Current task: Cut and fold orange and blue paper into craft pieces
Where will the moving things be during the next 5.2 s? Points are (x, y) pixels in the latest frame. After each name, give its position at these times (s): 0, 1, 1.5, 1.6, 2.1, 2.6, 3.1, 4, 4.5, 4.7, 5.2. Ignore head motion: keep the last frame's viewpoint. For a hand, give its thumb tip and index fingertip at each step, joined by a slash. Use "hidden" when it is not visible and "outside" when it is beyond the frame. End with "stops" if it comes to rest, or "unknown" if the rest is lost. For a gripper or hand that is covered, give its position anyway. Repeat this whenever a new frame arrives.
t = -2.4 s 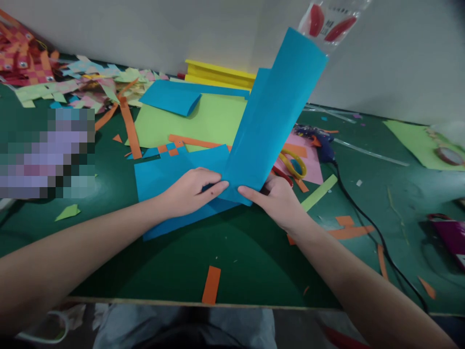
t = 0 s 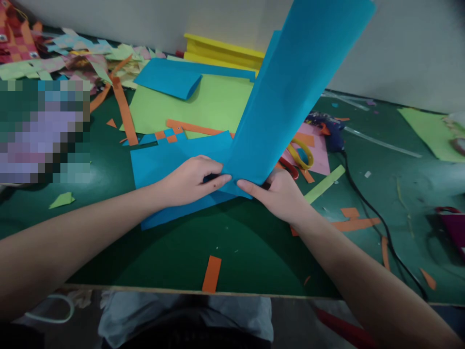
right hand: (236, 182)/(236, 175) (237, 185)/(235, 175) (236, 183)/(235, 177) (236, 183)/(236, 177) (237, 182)/(235, 175) (237, 183)/(235, 176) (237, 183)/(235, 175) (236, 183)/(236, 178) (236, 184)/(237, 178) (236, 184)/(238, 180) (236, 184)/(240, 184)

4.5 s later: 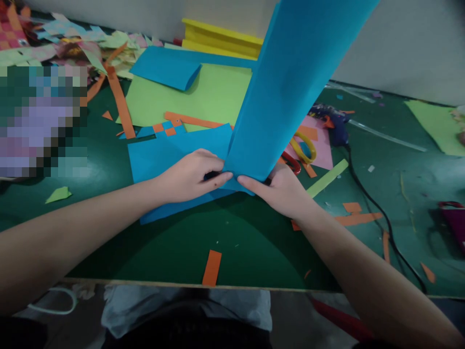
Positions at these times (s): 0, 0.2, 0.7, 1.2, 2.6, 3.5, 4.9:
long folded blue paper sheet: (285, 80) (285, 81) (285, 81) (284, 83) (258, 103) (270, 105) (253, 113)
left hand: (235, 175)/(210, 185) (234, 177)/(208, 184) (234, 176)/(210, 185) (234, 177)/(210, 186) (227, 161)/(200, 170) (229, 149)/(206, 170) (203, 155)/(193, 179)
right hand: (237, 178)/(237, 172) (237, 178)/(239, 175) (236, 178)/(241, 179) (237, 178)/(239, 174) (242, 166)/(237, 167) (250, 166)/(247, 174) (249, 175)/(261, 186)

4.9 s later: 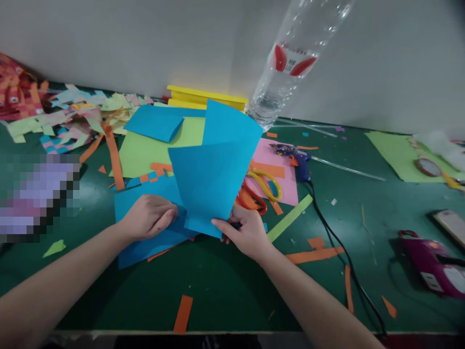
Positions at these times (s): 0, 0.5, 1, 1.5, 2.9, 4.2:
long folded blue paper sheet: (217, 171) (247, 158) (216, 158) (225, 180) (233, 183) (239, 180)
left hand: (174, 211)/(170, 225) (190, 246)/(179, 248) (197, 222)/(194, 241) (190, 235)/(184, 256) (193, 221)/(192, 245) (193, 219)/(196, 243)
right hand: (212, 225)/(225, 232) (219, 208)/(222, 209) (191, 207)/(197, 211) (186, 225)/(195, 236) (187, 217)/(195, 232) (183, 222)/(191, 234)

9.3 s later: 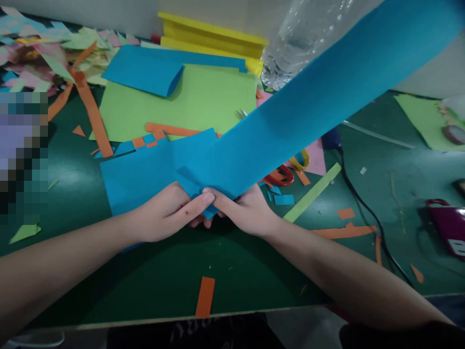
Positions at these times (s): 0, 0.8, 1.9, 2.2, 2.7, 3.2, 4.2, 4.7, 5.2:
long folded blue paper sheet: (297, 110) (297, 110) (311, 121) (274, 112) (309, 112) (314, 123) (311, 140) (309, 137) (306, 135)
left hand: (216, 196)/(207, 228) (217, 196)/(208, 227) (215, 198)/(207, 228) (208, 209)/(203, 235) (214, 204)/(210, 229) (213, 208)/(212, 231) (216, 201)/(211, 219) (215, 203)/(205, 222) (211, 194)/(192, 223)
right hand: (201, 200)/(209, 213) (204, 194)/(209, 213) (206, 190)/(212, 213) (214, 176)/(222, 203) (224, 166)/(234, 198) (223, 165)/(235, 195) (217, 177)/(217, 164) stops

